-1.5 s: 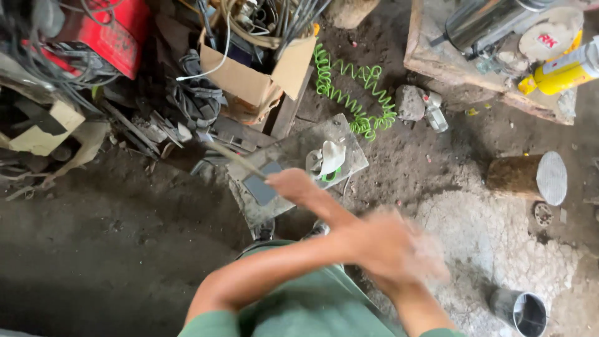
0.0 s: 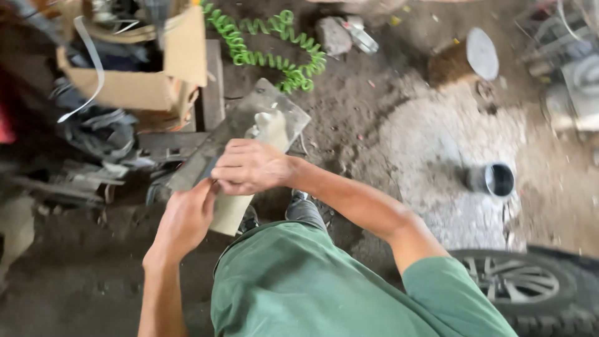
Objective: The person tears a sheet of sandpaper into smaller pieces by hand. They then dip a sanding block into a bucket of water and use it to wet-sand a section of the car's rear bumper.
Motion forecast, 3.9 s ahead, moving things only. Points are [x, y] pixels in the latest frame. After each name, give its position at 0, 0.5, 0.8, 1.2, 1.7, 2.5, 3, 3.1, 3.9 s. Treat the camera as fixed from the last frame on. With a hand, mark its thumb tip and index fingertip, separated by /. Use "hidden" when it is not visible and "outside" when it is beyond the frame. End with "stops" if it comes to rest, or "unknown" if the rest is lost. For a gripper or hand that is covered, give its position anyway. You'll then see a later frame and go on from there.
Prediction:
sandpaper sheet, dark grey with tan backing: [236, 198] [241, 212] [243, 209] [233, 224] [190, 178] [277, 206] [248, 205] stops
left hand: [218, 192]/[217, 190] [217, 223]/[211, 220] [225, 217]/[217, 223] [210, 225]/[210, 215] [179, 208]/[170, 187] [259, 198]/[253, 200] [208, 214]/[208, 205] [213, 213]/[211, 206] [238, 211]/[234, 213]
right hand: [220, 180]/[217, 175] [273, 159]/[272, 159] [267, 161]/[257, 159] [242, 187]/[241, 185] [280, 142]/[272, 141] [274, 182]/[269, 177] [291, 162]/[283, 150] [283, 166]/[275, 158] [270, 187]/[261, 181]

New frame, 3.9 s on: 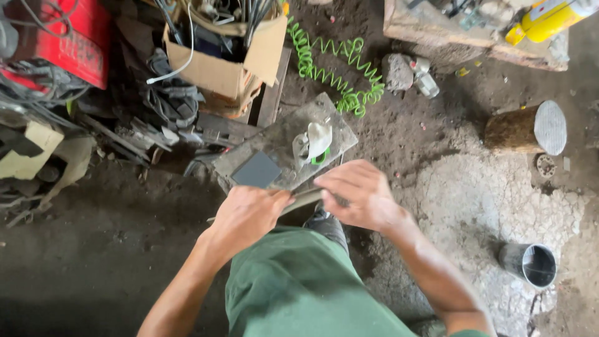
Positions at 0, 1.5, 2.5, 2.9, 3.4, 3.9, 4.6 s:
sandpaper sheet, dark grey with tan backing: [298, 199] [310, 177] [292, 192] [310, 197] [303, 161] [317, 172] [320, 204]
left hand: [287, 203]/[281, 204] [311, 182]/[298, 150] [243, 182]/[251, 173] [261, 177]/[266, 170] [224, 156]/[251, 146] [272, 191]/[266, 160] [309, 204]/[303, 188]
right hand: [325, 190]/[319, 182] [333, 175]/[328, 162] [403, 163]/[397, 165] [372, 178]/[380, 143] [364, 163]/[363, 155] [357, 191]/[362, 161] [351, 194]/[347, 184]

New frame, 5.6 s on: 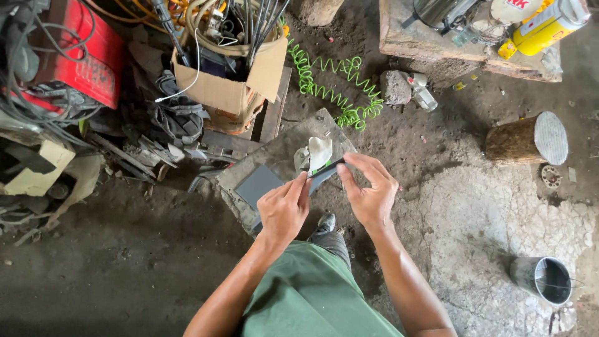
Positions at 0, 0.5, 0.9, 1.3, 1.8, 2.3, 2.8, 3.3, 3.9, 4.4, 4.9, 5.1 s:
sandpaper sheet, dark grey with tan backing: [316, 183] [325, 212] [320, 210] [318, 212] [310, 220] [322, 206] [312, 212] [315, 210] [329, 182] [325, 191] [320, 186] [313, 179]
left hand: [309, 182]/[305, 175] [323, 190]/[321, 178] [332, 182]/[337, 166] [335, 170]/[333, 165] [326, 197]/[320, 180] [323, 184]/[319, 174] [316, 204]/[316, 185] [319, 179]/[315, 169] [262, 135]/[259, 138] [265, 142]/[262, 145] [247, 137]/[248, 140] [233, 146]/[240, 154]
right hand: [342, 166]/[348, 156] [334, 182]/[337, 172] [341, 180]/[342, 172] [340, 171]/[344, 166] [340, 193]/[341, 176] [334, 185]/[338, 172] [335, 202]/[332, 185] [329, 185]/[330, 174] [407, 137]/[407, 148] [396, 149]/[396, 165] [403, 148]/[398, 146] [378, 160]/[378, 155]

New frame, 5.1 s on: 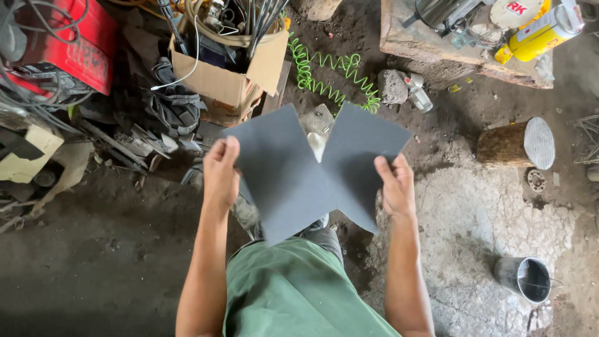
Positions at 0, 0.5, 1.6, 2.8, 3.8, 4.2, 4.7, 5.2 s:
sandpaper sheet, dark grey with tan backing: [314, 176] [320, 178] [321, 183] [321, 192] [302, 185] [314, 198] [311, 205] [310, 212]
left hand: [233, 139]/[239, 148] [265, 163]/[269, 158] [286, 171]/[282, 182] [308, 177]/[307, 164] [292, 172]/[285, 152] [306, 183]/[297, 161] [306, 181]/[299, 172] [310, 188]/[305, 173]
right hand: [379, 159]/[379, 154] [369, 165]/[369, 155] [341, 170]/[344, 163] [334, 198]/[331, 182] [330, 217]/[327, 171] [323, 191]/[322, 170] [319, 199]/[318, 174] [326, 178]/[322, 176]

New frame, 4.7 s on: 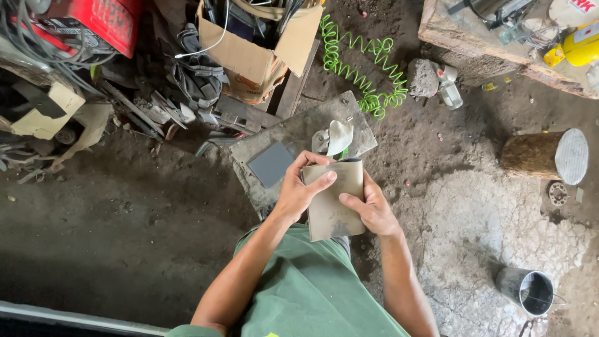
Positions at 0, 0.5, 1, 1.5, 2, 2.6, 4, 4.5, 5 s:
sandpaper sheet, dark grey with tan backing: [334, 200] [331, 207] [328, 195] [323, 210] [318, 203] [312, 192] [351, 179] [353, 175] [326, 224]
left hand: [333, 176]/[326, 165] [335, 183]/[332, 167] [334, 176]/[328, 160] [335, 179]/[332, 177] [328, 177]/[323, 176] [307, 149]/[311, 161] [336, 174]/[336, 163] [338, 185]/[336, 158] [337, 206]/[336, 200]
right hand: [342, 195]/[344, 168] [352, 173]/[347, 170] [355, 175]/[347, 181] [342, 196]/[339, 198] [342, 197]/[340, 198] [364, 195]/[359, 172] [372, 162]/[378, 144] [370, 163]/[369, 155] [344, 207]/[342, 198]

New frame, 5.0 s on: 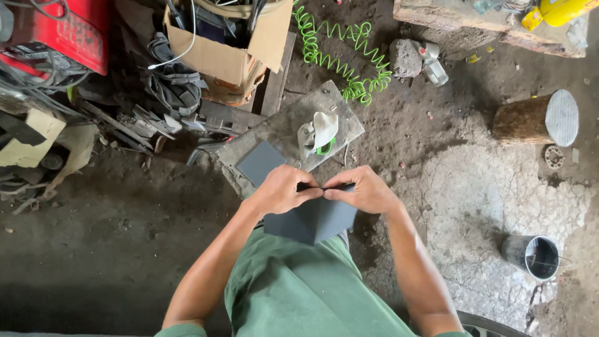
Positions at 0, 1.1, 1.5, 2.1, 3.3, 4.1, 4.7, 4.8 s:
sandpaper sheet, dark grey with tan backing: [312, 216] [311, 220] [331, 212] [319, 217] [329, 208] [327, 173] stops
left hand: [321, 197]/[319, 191] [322, 185]/[322, 187] [327, 191]/[323, 188] [329, 196]/[324, 186] [323, 200]/[312, 186] [281, 147]/[280, 148] [273, 146]/[271, 146] [272, 144]/[271, 146]
right hand: [328, 197]/[325, 189] [330, 189]/[330, 181] [336, 188]/[334, 187] [339, 201]/[338, 189] [329, 206]/[341, 195] [374, 152]/[374, 152] [381, 152]/[383, 160] [383, 150]/[385, 159]

